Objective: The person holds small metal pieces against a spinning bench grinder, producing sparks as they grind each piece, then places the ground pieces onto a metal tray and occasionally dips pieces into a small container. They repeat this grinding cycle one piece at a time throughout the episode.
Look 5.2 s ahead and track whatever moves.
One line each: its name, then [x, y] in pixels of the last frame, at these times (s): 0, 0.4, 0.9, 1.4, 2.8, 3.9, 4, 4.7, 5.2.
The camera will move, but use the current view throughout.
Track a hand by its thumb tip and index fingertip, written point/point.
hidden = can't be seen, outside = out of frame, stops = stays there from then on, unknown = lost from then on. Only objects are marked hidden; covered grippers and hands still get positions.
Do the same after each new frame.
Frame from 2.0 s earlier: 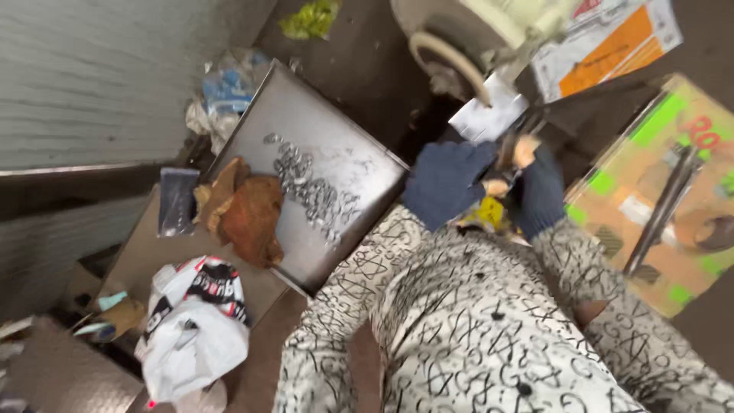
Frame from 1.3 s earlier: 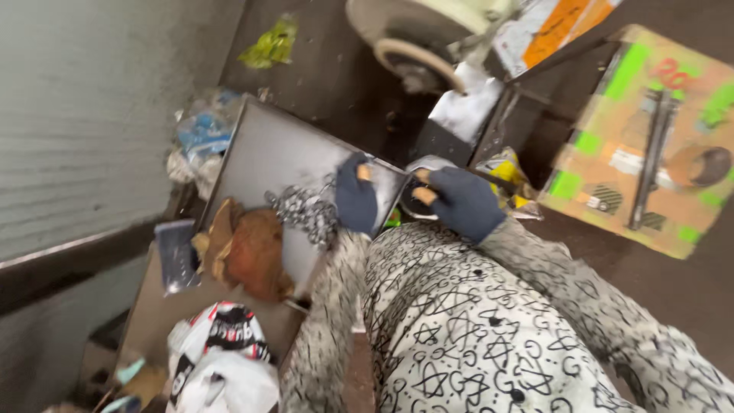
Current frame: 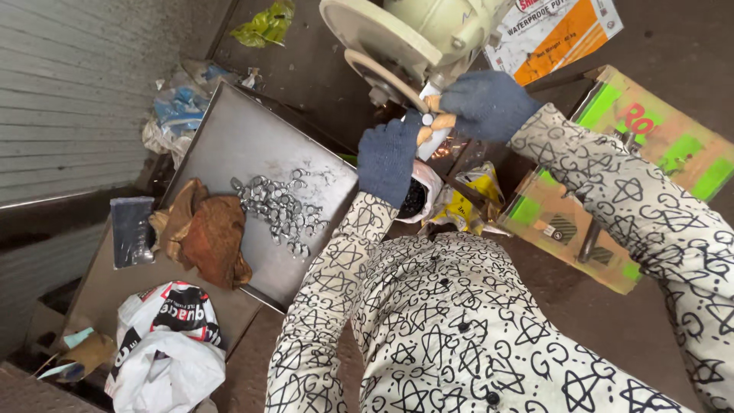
small round metal piece: hidden hidden hidden hidden hidden hidden hidden [425, 141] [432, 121]
left hand: [416, 133]/[411, 115] [397, 180]/[381, 152] [386, 179]/[381, 160] [416, 121]/[402, 115] [407, 146]/[402, 120] [354, 187]/[346, 173] [318, 195]/[309, 181] [413, 134]/[411, 128] [411, 133]/[405, 109]
right hand: [449, 125]/[432, 101] [444, 187]/[436, 186] [398, 207]/[402, 182] [431, 134]/[443, 116] [420, 171]/[440, 155] [433, 200]/[415, 205] [426, 205]/[409, 209] [423, 163]/[430, 138] [431, 139]/[442, 116]

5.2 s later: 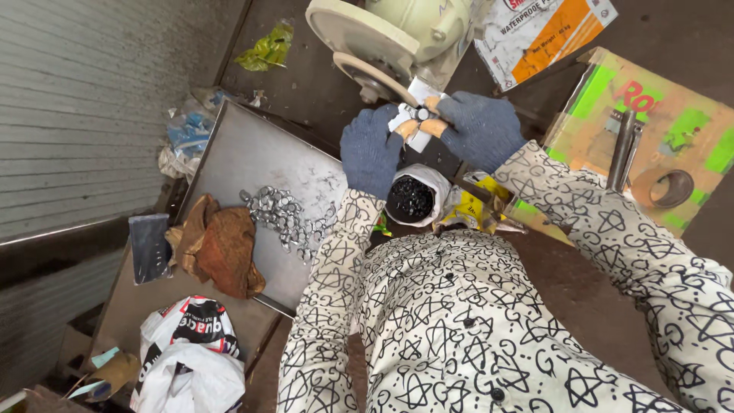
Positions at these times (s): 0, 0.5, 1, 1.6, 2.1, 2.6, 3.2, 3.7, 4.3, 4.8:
small round metal piece: hidden hidden hidden [410, 150] [420, 115] [424, 114] [425, 110] hidden hidden hidden
left hand: [405, 128]/[396, 105] [403, 131]/[400, 108] [398, 198]/[374, 179] [405, 160]/[394, 138] [408, 129]/[400, 111] [400, 130]/[398, 113] [420, 131]/[418, 121] [247, 184]/[230, 183] [401, 164]/[400, 142] [408, 122]/[398, 114]
right hand: [424, 130]/[432, 108] [429, 122]/[424, 100] [447, 177]/[435, 180] [413, 176]/[407, 158] [426, 126]/[430, 113] [427, 129]/[433, 110] [427, 116]/[423, 98] [434, 197]/[426, 200] [412, 176]/[427, 159] [425, 124]/[434, 108]

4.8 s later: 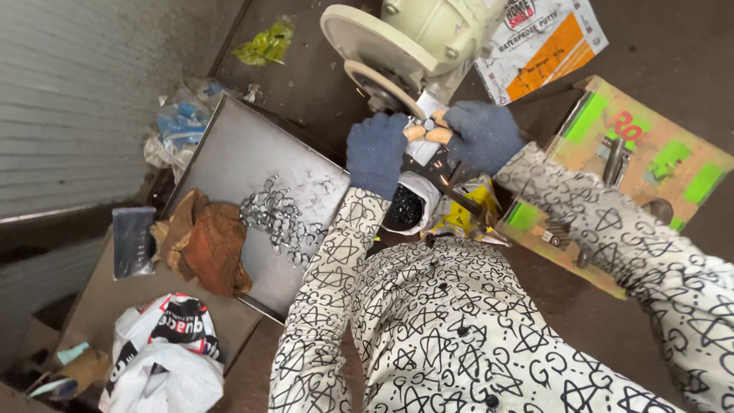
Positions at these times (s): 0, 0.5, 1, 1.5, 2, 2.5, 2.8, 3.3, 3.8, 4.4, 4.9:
left hand: [411, 134]/[401, 125] [431, 176]/[427, 151] [334, 180]/[324, 164] [412, 137]/[404, 123] [411, 140]/[410, 118] [307, 193]/[277, 188] [322, 196]/[315, 184] [343, 194]/[326, 182] [337, 198]/[325, 182] [392, 190]/[399, 162] [407, 158]/[399, 131]
right hand: [430, 138]/[439, 123] [463, 140]/[458, 135] [385, 218]/[388, 204] [431, 140]/[440, 126] [439, 129]/[430, 109] [435, 206]/[425, 210] [402, 224]/[408, 206] [408, 218]/[412, 201] [393, 219]/[394, 201] [408, 206]/[407, 194] [438, 155]/[446, 130]

